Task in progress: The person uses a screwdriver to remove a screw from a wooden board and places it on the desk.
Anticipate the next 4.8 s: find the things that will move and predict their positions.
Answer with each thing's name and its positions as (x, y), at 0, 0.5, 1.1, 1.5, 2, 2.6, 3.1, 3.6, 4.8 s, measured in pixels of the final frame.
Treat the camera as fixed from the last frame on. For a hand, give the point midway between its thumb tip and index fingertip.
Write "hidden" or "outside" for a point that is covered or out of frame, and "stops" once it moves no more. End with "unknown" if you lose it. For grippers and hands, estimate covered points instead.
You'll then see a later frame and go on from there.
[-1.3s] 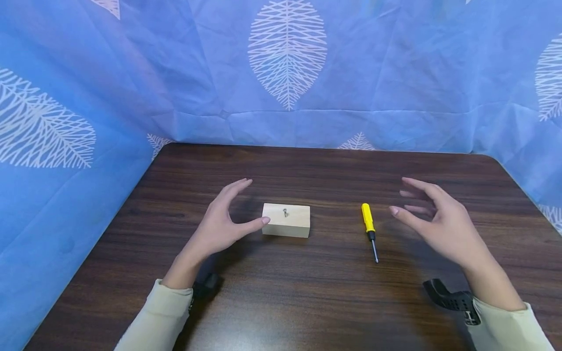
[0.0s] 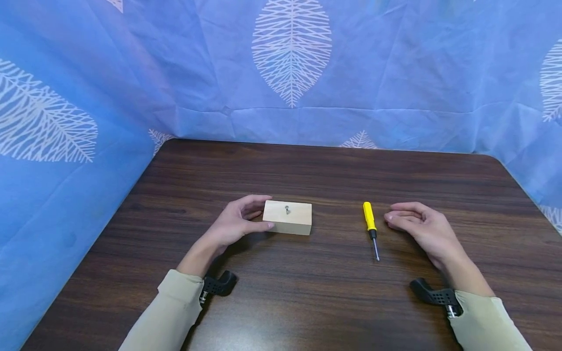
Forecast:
yellow-handled screwdriver: (371, 228) (371, 228) (372, 228) (374, 227) (372, 213) (365, 199) (353, 189) (324, 176) (302, 178)
right hand: (395, 210) (387, 213) (376, 225) (377, 228) (374, 214) (367, 200) (353, 190) (325, 179) (304, 180)

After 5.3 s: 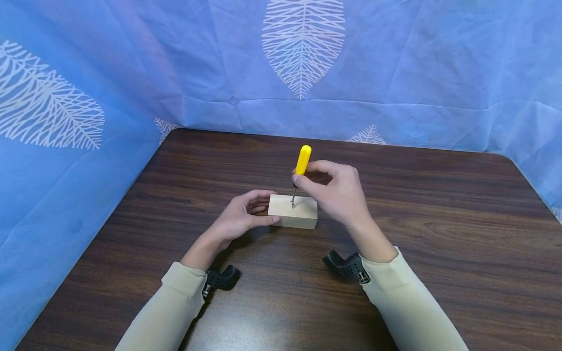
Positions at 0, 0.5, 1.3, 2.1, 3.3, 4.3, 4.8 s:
right hand: (302, 177) (298, 178) (287, 177) (291, 175) (291, 173) (299, 168) (295, 170)

